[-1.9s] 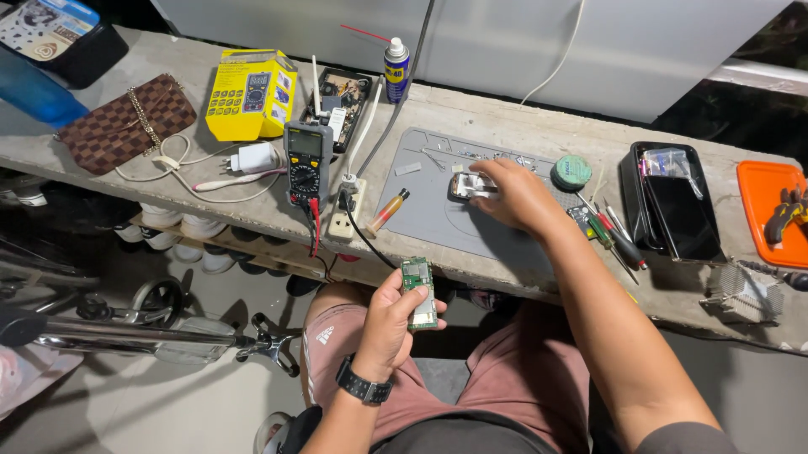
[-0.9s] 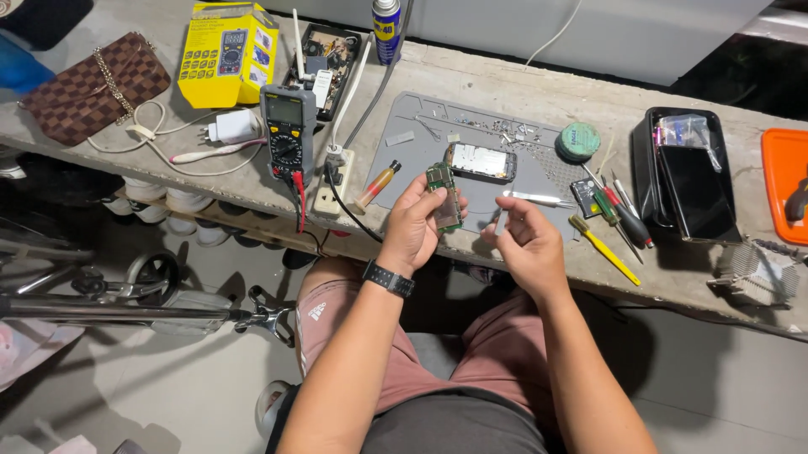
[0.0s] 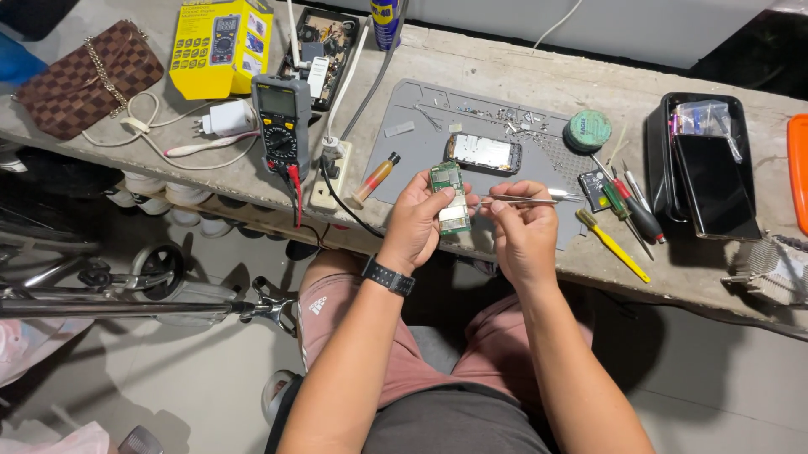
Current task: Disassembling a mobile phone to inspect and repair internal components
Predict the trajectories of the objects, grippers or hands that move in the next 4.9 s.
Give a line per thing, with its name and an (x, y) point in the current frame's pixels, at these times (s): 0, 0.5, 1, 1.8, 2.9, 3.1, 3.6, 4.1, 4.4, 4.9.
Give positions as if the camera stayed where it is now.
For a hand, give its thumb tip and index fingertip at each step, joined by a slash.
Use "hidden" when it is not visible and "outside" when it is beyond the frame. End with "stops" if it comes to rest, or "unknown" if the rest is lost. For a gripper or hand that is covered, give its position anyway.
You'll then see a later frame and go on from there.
metal tweezers: (520, 199) (518, 202) (515, 202) (521, 258) (517, 259) (514, 260) (509, 267) stops
left hand: (455, 189)/(450, 172) (450, 190)/(449, 161) (435, 182)/(436, 147) (443, 198)/(435, 169) (443, 197)/(424, 168) (441, 196)/(417, 169) (439, 196)/(412, 173) (435, 196)/(410, 171) (438, 198)/(414, 170) (437, 198)/(419, 176)
right hand: (496, 200)/(514, 191) (493, 202)/(508, 193) (496, 199)/(505, 191) (484, 249)/(503, 244) (482, 245)/(499, 242) (479, 246)/(496, 244) (478, 243)/(489, 248) (477, 250)/(490, 248) stops

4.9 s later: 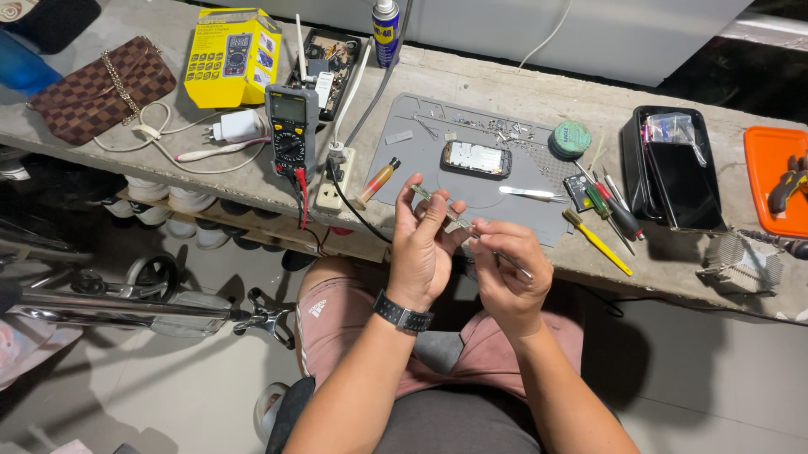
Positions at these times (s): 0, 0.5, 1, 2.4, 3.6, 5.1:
metal tweezers: (508, 260) (506, 260) (503, 260) (492, 268) stops
left hand: (437, 197)/(419, 179) (433, 197)/(417, 180) (437, 200)/(418, 180) (430, 198)/(414, 183) (420, 200)/(423, 186) (416, 199)/(421, 185)
right hand: (472, 241)/(482, 240) (470, 243)/(481, 240) (469, 243)/(480, 240) (459, 240)/(464, 242) (453, 247)/(463, 246) (449, 245)/(456, 247)

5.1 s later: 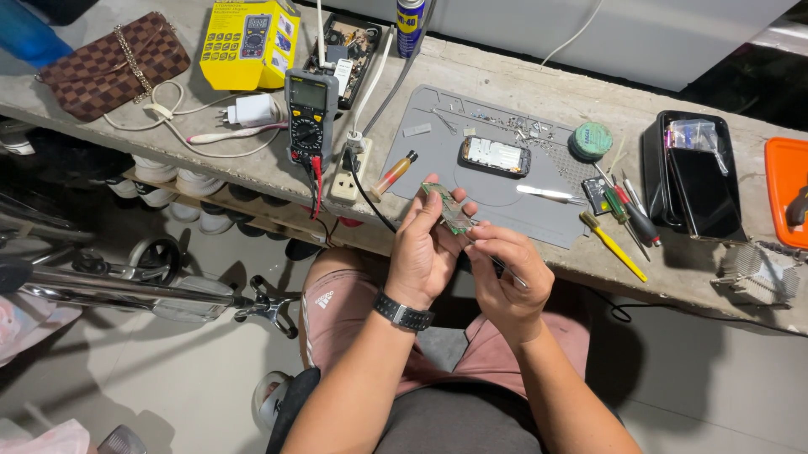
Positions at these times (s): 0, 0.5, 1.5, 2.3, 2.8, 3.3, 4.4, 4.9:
green circuit board: (448, 209) (448, 209) (444, 220) (448, 225) (444, 222) (448, 227) (435, 222) (428, 225)
metal tweezers: (506, 269) (502, 272) (492, 283) (492, 279) (492, 276) hidden (480, 283) (476, 294)
left hand: (433, 193)/(438, 178) (434, 194)/(436, 179) (429, 198)/(445, 180) (440, 203)/(459, 189) (435, 198)/(455, 185) (439, 205)/(458, 191) (412, 201)/(423, 186) (400, 207)/(407, 193)
right hand: (468, 241)/(476, 244) (472, 239)/(473, 242) (452, 264)/(461, 263) (459, 256)/(458, 265) (453, 260)/(461, 261) (463, 255)/(461, 262) (446, 266)/(453, 265) (446, 263)/(443, 269)

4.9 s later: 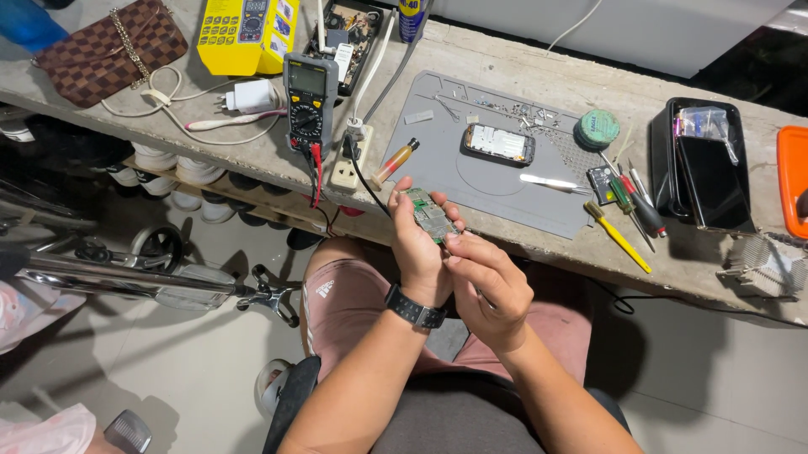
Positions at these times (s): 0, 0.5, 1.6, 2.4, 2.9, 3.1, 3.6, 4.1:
metal tweezers: (477, 285) (498, 270) (514, 245) (512, 244) (512, 251) (513, 253) (507, 256) (504, 263)
left hand: (401, 197)/(408, 182) (414, 187)/(430, 171) (421, 179)/(439, 154) (422, 177)/(444, 155) (423, 181)/(446, 164) (421, 187)/(444, 174) (419, 186)/(440, 176) (418, 192)/(438, 181)
right hand: (447, 254)/(444, 260) (467, 254)/(480, 253) (492, 247)/(504, 235) (486, 244)/(498, 233) (484, 247)/(499, 237) (482, 249)/(498, 242) (474, 249)/(488, 244) (470, 251)/(483, 247)

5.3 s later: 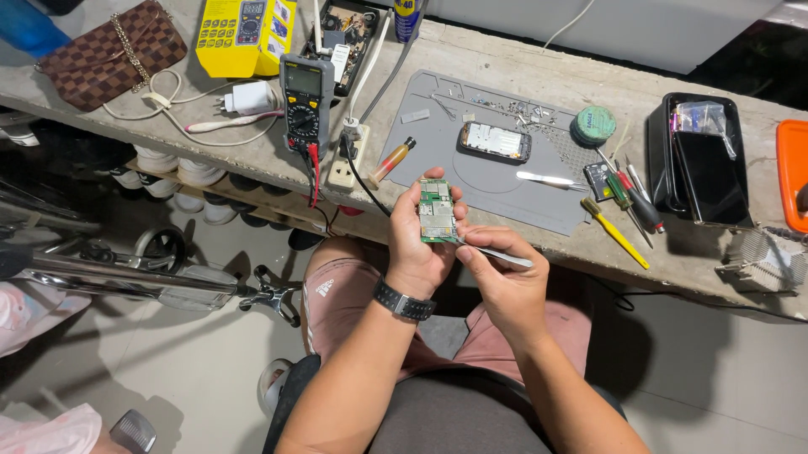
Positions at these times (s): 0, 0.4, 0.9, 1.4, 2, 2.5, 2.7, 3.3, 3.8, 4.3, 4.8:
green circuit board: (437, 211) (441, 214) (440, 213) (435, 213) (435, 214) (441, 216) (442, 216) (445, 216) (451, 219) stops
small metal shield cover: (437, 226) (441, 226) (442, 226) (441, 225) (442, 226) (451, 227) (454, 227) (483, 220) (485, 229) stops
left hand: (418, 183)/(438, 173) (424, 189)/(446, 178) (421, 188)/(441, 178) (434, 181)/(435, 172) (433, 181)/(431, 168) (439, 190)/(428, 170) (440, 199)/(422, 171) (444, 197)/(446, 171) (447, 203)/(458, 171) (458, 208)/(463, 176) (485, 223)/(469, 185)
right hand: (456, 250)/(469, 240) (457, 252)/(471, 242) (458, 249)/(471, 239) (464, 244)/(475, 233) (449, 243)/(453, 227) (474, 233)/(470, 228) (482, 228)/(482, 227) (500, 223)/(499, 221) (491, 225)/(493, 221) stops

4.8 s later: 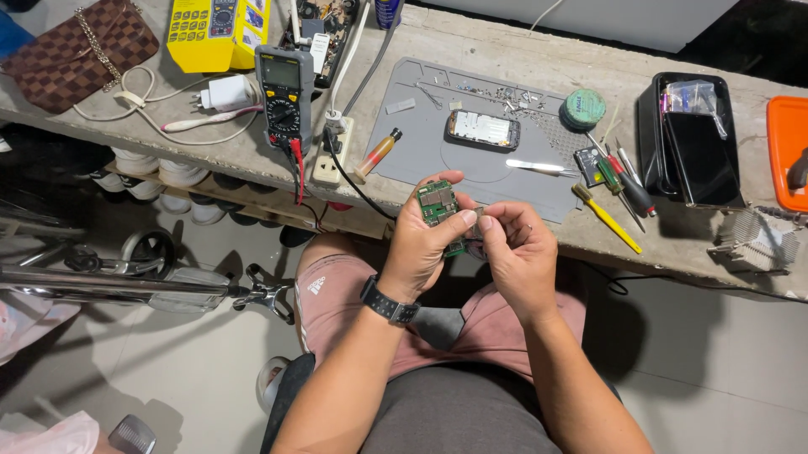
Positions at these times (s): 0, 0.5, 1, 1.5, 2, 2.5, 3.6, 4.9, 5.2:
left hand: (474, 215)/(457, 176) (471, 211)/(456, 177) (474, 215)/(459, 178) (475, 215)/(459, 177) (474, 214)/(458, 179) (475, 218)/(462, 183) (469, 223)/(466, 185) (471, 228)/(473, 193) (472, 229)/(477, 195)
right hand: (483, 217)/(485, 209) (482, 218)/(483, 208) (471, 218)/(474, 206) (476, 215)/(476, 206) (479, 213)/(477, 205) (492, 210)/(488, 204) (492, 217)/(496, 206) (499, 222)/(498, 210) (498, 222)/(499, 210)

